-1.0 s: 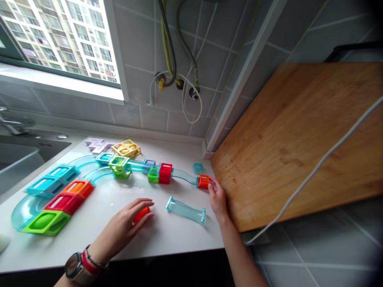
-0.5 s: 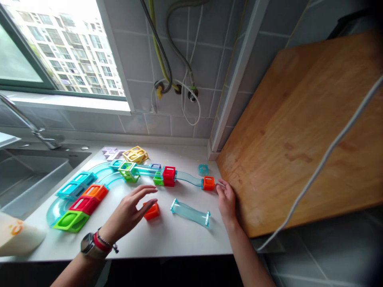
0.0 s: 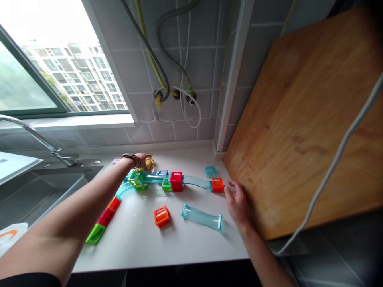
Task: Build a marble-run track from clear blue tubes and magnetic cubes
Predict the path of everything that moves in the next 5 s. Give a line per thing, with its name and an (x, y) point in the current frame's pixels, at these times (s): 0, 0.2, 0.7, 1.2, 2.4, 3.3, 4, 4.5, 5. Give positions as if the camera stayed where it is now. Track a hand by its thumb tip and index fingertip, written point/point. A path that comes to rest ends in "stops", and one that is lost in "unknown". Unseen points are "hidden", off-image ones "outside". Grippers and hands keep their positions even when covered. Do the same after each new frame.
yellow magnetic cube: (150, 163) (151, 161) (179, 166) (171, 202) (225, 201) (231, 195) (229, 192) (227, 184) (228, 186)
joined pair of yellow magnetic cubes: (146, 166) (147, 164) (169, 165) (147, 217) (133, 214) (135, 209) (125, 209) stops
left hand: (149, 169)/(153, 157) (148, 167)/(151, 156) (174, 177)/(182, 151) (154, 221)/(155, 199) (140, 217)/(142, 207) (140, 211)/(141, 201) (174, 213)/(180, 202) (216, 188)/(217, 184) (199, 187)/(206, 179)
right hand: (227, 187)/(227, 181) (226, 187)/(225, 180) (194, 185)/(196, 169) (171, 218)/(171, 199) (224, 191)/(225, 195) (238, 192)/(229, 186) (235, 194)/(228, 186) (233, 188)/(226, 182) (224, 203)/(222, 192)

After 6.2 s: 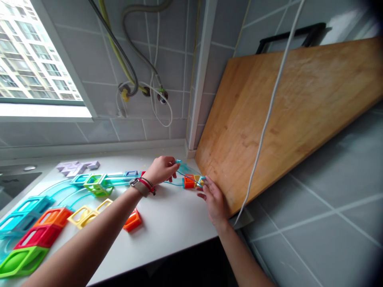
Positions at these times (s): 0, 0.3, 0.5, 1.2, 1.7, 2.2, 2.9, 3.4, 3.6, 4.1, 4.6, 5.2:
clear blue track piece: (190, 171) (189, 170) (191, 170) (191, 168) (182, 172) (182, 172) (164, 284) (178, 255) (177, 254) (176, 253) (175, 245) (166, 225)
orange magnetic cube: (133, 221) (133, 221) (133, 221) (133, 221) (133, 221) (133, 221) (133, 222) (199, 174) (203, 175) (201, 174) (201, 176) (197, 175)
left hand: (181, 167)/(176, 172) (181, 164)/(176, 170) (187, 161)/(181, 166) (191, 161)/(183, 167) (174, 171)/(174, 170) (181, 175)/(180, 167) outside/(159, 269) (169, 265)/(176, 246) (168, 263)/(173, 244) (168, 263)/(173, 244) (168, 254)/(172, 238) (177, 201)/(178, 183)
right hand: (205, 185)/(204, 177) (203, 182)/(206, 172) (202, 182)/(205, 171) (198, 180)/(199, 172) (196, 181)/(199, 172) (196, 182)/(197, 174) (129, 233)/(121, 213) (201, 177)/(194, 174) (205, 176)/(199, 176) (204, 177)/(196, 169) (202, 181)/(203, 165) (199, 181)/(196, 165)

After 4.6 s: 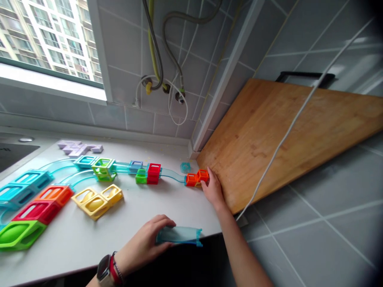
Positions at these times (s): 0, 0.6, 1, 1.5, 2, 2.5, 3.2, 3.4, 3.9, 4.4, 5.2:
clear blue track piece: (179, 235) (173, 216) stops
orange magnetic cube: (203, 176) (200, 175) (197, 175) (202, 175) (200, 175) (201, 176) (200, 200) stops
yellow magnetic cube: (113, 195) (113, 195) (113, 195) (113, 195) (113, 195) (113, 195) (113, 195) (113, 195) (106, 198) (132, 193) (194, 188)
joined pair of yellow magnetic cubes: (91, 203) (91, 203) (91, 203) (91, 203) (91, 203) (91, 203) (91, 203) (89, 202) (82, 199) (86, 199) (92, 200)
left hand: (171, 243)/(176, 229) (183, 195)/(186, 179) (198, 180)/(201, 160) (199, 183)/(198, 158) (202, 182)/(202, 162) (203, 182)/(201, 163) (151, 187)/(153, 175) (120, 203)/(118, 182) (109, 201)/(104, 176) (117, 205)/(117, 185) (188, 185)/(192, 191)
right hand: (204, 181)/(207, 167) (203, 180)/(202, 165) (202, 179)/(195, 167) (206, 175)/(204, 167) (205, 179)/(207, 169) (204, 180)/(203, 173) (209, 203)/(206, 189) (202, 200)/(196, 186) (112, 203)/(101, 189) (136, 193)/(131, 184) (200, 194)/(196, 173)

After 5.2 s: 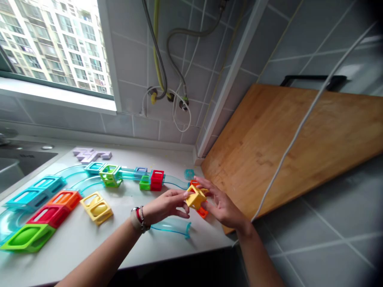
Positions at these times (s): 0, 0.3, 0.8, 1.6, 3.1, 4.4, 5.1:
clear blue track piece: (171, 227) (171, 227) (171, 227) (175, 214) (191, 178) (194, 176) (163, 219)
yellow magnetic cube: (195, 198) (200, 197) (205, 182) stops
left hand: (188, 195)/(194, 201) (192, 187)/(200, 199) (166, 206)/(171, 205) (172, 219)/(178, 206) (191, 186)/(192, 176) (192, 183)/(191, 174) (160, 225)/(163, 214)
right hand: (201, 205)/(197, 182) (203, 208)/(198, 186) (203, 186)/(200, 174) (209, 192)/(214, 177) (209, 188)/(212, 176) (209, 189)/(207, 176) (206, 207)/(213, 191)

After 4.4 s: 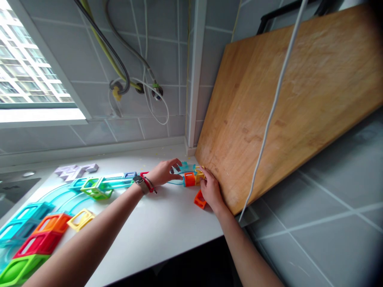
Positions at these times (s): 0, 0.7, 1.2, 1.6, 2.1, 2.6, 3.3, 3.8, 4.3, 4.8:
clear blue track piece: (184, 170) (158, 221) stops
orange magnetic cube: (200, 200) (200, 200) (201, 199) (198, 198) (190, 205) (190, 205) (190, 205) (195, 185) (200, 173) (198, 174)
yellow magnetic cube: (200, 173) (199, 175) (199, 175) (199, 175) (199, 175) (199, 172) (206, 174) (206, 173) (209, 167) (200, 167)
left hand: (183, 178)/(181, 168) (156, 228)/(158, 216) (153, 234)/(157, 210) (157, 232)/(160, 211) (188, 188)/(189, 171) (198, 182)/(197, 161) (190, 180)/(196, 168) (196, 192)/(196, 181) (203, 180)/(201, 168) (203, 180)/(199, 163)
right hand: (203, 179)/(199, 166) (202, 199)/(208, 181) (199, 203)/(201, 184) (200, 203)/(200, 189) (192, 209)/(190, 192) (203, 176)/(198, 163) (209, 177)/(209, 165) (213, 176)/(211, 164) (217, 171)/(212, 158) (208, 169)/(199, 158)

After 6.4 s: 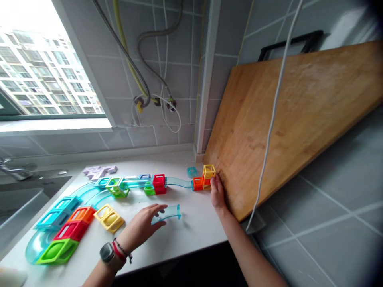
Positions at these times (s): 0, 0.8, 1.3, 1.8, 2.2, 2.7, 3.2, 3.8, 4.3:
clear blue track piece: (166, 214) (193, 172) (193, 173) (194, 172) (194, 173) (185, 178) (187, 179) (178, 184) (179, 220)
left hand: (165, 219)/(170, 205) (193, 179)/(195, 169) (193, 180)/(195, 169) (195, 179)/(195, 170) (195, 179)/(194, 170) (188, 157)/(192, 158) (188, 184)/(191, 169) (175, 192)/(181, 177) (173, 227)/(182, 213)
right hand: (213, 178)/(212, 171) (215, 175)/(213, 167) (213, 176)/(212, 168) (213, 175)/(212, 168) (213, 175)/(212, 168) (212, 176)/(211, 169) (212, 177)/(212, 170) (212, 177)/(210, 171) (208, 194)/(218, 180)

